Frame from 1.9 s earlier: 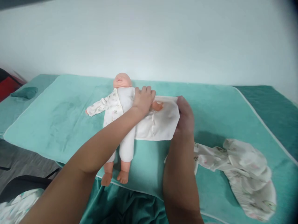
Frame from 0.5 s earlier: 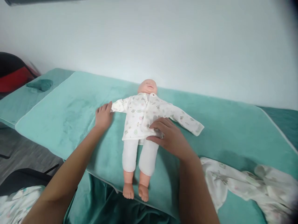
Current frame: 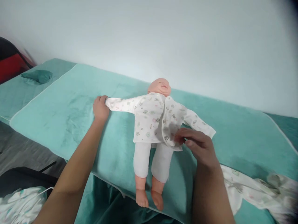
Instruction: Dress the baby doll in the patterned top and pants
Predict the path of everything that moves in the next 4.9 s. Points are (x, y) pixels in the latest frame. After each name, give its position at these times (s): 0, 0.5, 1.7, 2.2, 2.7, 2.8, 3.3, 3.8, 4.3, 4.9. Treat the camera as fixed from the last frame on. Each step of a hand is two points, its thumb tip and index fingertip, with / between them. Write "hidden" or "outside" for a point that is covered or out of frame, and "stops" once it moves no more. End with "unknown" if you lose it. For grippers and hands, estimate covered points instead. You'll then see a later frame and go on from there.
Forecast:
left hand: (104, 104)/(107, 98) (113, 123)/(118, 118) outside outside outside outside outside outside (128, 213)/(129, 201) (150, 188)/(154, 176)
right hand: (177, 144)/(172, 142) (179, 120)/(176, 124) outside unknown

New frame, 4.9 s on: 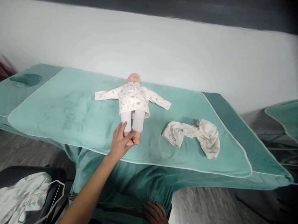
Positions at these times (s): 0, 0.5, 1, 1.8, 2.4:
left hand: (134, 141)/(135, 133) (134, 134)/(135, 125) (132, 135)/(131, 124) (128, 137)/(123, 124) (125, 139)/(123, 128)

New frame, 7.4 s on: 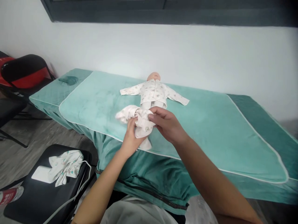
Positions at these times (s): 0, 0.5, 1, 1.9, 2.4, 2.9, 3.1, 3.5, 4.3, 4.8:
patterned baby pants: (141, 122) (125, 126) (139, 122) (128, 126) (130, 129) (141, 128) (142, 129) (139, 130) (150, 141) (158, 130)
left hand: (148, 134)/(139, 117) (114, 128)/(106, 115) (131, 135)/(130, 130) (120, 114)/(120, 116) (126, 113)/(126, 116) (146, 131)/(143, 130) (137, 119)/(136, 118) (138, 120)/(140, 119) (147, 141)/(147, 137) (154, 122)/(156, 121)
right hand: (148, 115)/(147, 117) (135, 112)/(127, 106) (139, 101)/(137, 99) (140, 104)/(144, 112) (137, 120)/(139, 121) (145, 102)/(143, 106) (147, 105)/(140, 110) (143, 116)/(140, 117) (151, 127)/(147, 127) (160, 127)/(160, 123)

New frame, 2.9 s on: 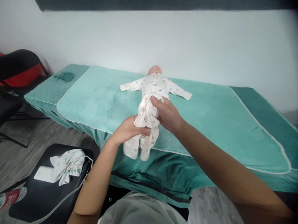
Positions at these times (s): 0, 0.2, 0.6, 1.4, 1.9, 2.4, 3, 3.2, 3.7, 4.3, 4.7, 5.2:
patterned baby pants: (145, 126) (146, 126) (143, 128) (154, 138) (161, 126) (161, 120) (156, 114) (156, 112) (153, 108) (157, 110) (155, 110) (160, 119)
left hand: (152, 128)/(148, 127) (141, 116)/(140, 115) (142, 117)/(144, 115) (151, 138)/(150, 134) (157, 118)/(159, 117) (167, 111)/(167, 110) (159, 104)/(157, 103) (155, 101)/(153, 100) (157, 97)/(154, 99) (161, 101)/(158, 101) (154, 98)/(151, 98) (160, 114)/(155, 114)
right hand: (150, 96)/(147, 102) (151, 101)/(144, 106) (148, 112)/(144, 113) (155, 123)/(150, 123) (164, 123)/(163, 119) (170, 113)/(169, 107) (170, 109)/(169, 105) (171, 102)/(168, 99) (159, 98)/(160, 98) (161, 101)/(158, 100) (159, 109)/(153, 106) (158, 108)/(153, 108)

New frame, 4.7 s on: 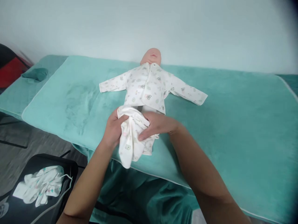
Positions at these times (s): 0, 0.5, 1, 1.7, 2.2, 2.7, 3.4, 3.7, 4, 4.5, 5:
patterned baby pants: (134, 136) (141, 149) (134, 153) (133, 144) (130, 137) (129, 141) (131, 132) (132, 133) (136, 130) stops
left hand: (131, 115)/(130, 113) (137, 148)/(134, 140) (121, 144)/(121, 141) (121, 124)/(120, 124) (121, 117)/(121, 115) (121, 143)/(124, 144) (115, 129)/(114, 135) (121, 132)/(118, 141) (120, 122)/(118, 127) (134, 108)/(134, 98) (109, 93)/(107, 96)
right hand: (137, 138)/(133, 127) (139, 130)/(133, 128) (132, 134)/(136, 134) (131, 138)/(135, 132) (131, 131)/(130, 126) (132, 135)/(128, 126) (137, 119)/(135, 118) (135, 118)/(134, 118) (134, 120)/(133, 116) (143, 105)/(146, 101) (184, 87)/(187, 94)

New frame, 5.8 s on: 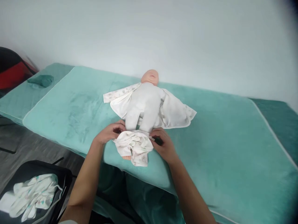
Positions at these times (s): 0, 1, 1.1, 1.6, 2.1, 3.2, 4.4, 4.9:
baby doll: (143, 111) (143, 111) (143, 111) (143, 111) (143, 111) (143, 111) (144, 100) (145, 96)
patterned baby pants: (135, 146) (127, 144) (127, 143) (131, 140) (134, 135) (140, 124) (139, 120) (139, 119)
left hand: (124, 137)/(125, 134) (123, 124)/(121, 124) (123, 124)/(122, 124) (124, 122)/(122, 122) (127, 110)/(123, 111) (134, 96)/(131, 99) (133, 94)/(132, 98) (132, 93)/(133, 94)
right hand: (148, 139)/(150, 137) (147, 141)/(148, 141) (148, 142)/(147, 141) (151, 137)/(153, 137) (156, 120)/(158, 121) (159, 99)/(155, 98) (154, 97)/(152, 97) (154, 97)/(154, 94)

